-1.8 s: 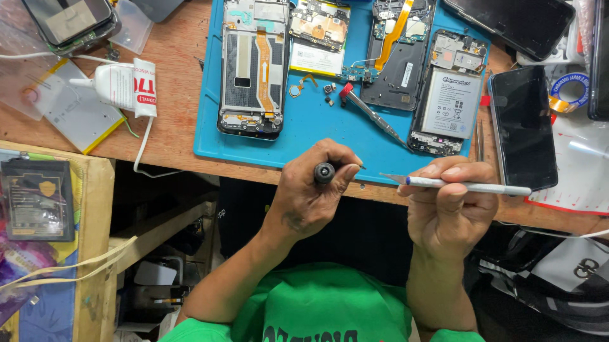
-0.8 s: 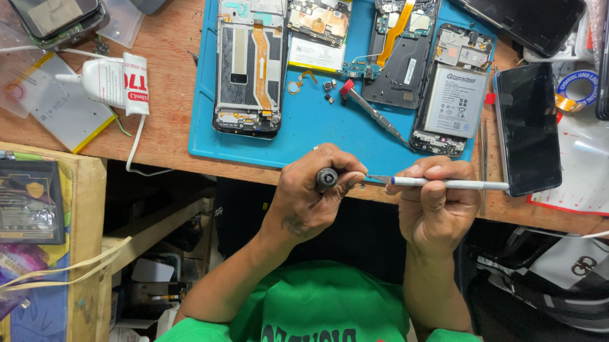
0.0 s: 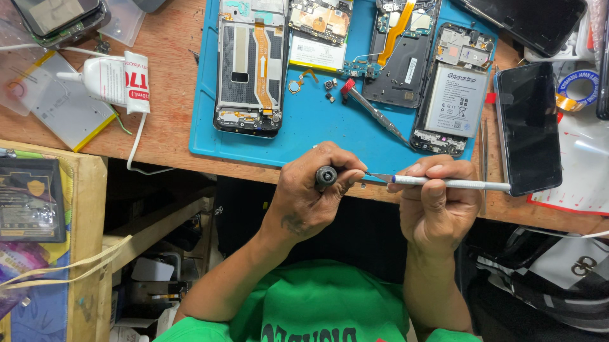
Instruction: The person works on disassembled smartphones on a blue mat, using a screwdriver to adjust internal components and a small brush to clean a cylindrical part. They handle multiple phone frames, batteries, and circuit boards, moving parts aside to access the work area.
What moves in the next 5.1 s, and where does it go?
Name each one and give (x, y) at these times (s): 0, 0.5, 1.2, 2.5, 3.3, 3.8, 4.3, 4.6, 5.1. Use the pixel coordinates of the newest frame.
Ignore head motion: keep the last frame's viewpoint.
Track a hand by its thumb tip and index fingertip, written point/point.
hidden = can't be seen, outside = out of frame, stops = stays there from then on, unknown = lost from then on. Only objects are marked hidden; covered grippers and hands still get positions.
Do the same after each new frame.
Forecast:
silver-handled craft knife: (440, 182) (442, 186) (444, 194) stops
right hand: (437, 187)/(431, 174) (437, 188)/(435, 176) (429, 195)/(436, 185) (431, 194)/(440, 189) (423, 193)/(434, 187) stops

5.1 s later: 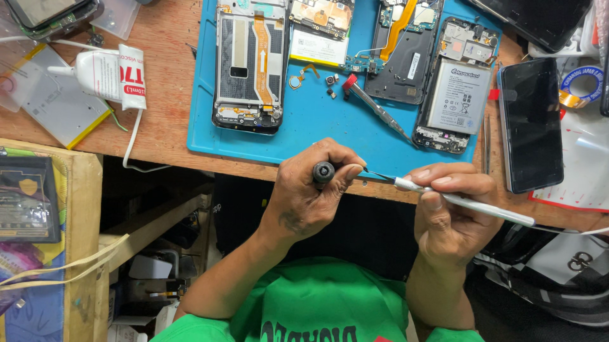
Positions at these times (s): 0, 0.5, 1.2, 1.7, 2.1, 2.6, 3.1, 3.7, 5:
silver-handled craft knife: (450, 198) (459, 197) (483, 208) (486, 228) (483, 219) (434, 183) (435, 190) stops
black marker pen: (323, 173) (316, 165) (337, 173) (339, 176) (320, 170) (308, 161) stops
tiny dark phone component: (365, 169) (362, 165) (371, 167) (373, 168) (363, 167) (353, 168) stops
left hand: (360, 169)/(357, 168) (353, 165)/(353, 162) (368, 167)/(360, 163) (369, 170)/(361, 165) (358, 168)/(357, 165) (343, 163)/(348, 164) (346, 166)/(349, 168) stops
right hand: (430, 193)/(440, 187) (443, 198)/(448, 188) (479, 226)/(474, 198) (463, 232)/(482, 209) (465, 226)/(477, 208) (426, 191)/(435, 169) (422, 194)/(434, 179) stops

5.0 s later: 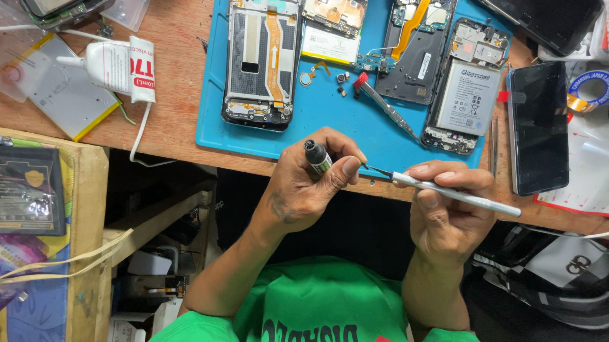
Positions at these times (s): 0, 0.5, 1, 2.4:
silver-handled craft knife: (442, 191) (443, 192) (456, 196) (454, 196)
right hand: (428, 194)/(442, 182) (430, 196)/(443, 184) (442, 200)/(456, 187) (435, 193)/(449, 187)

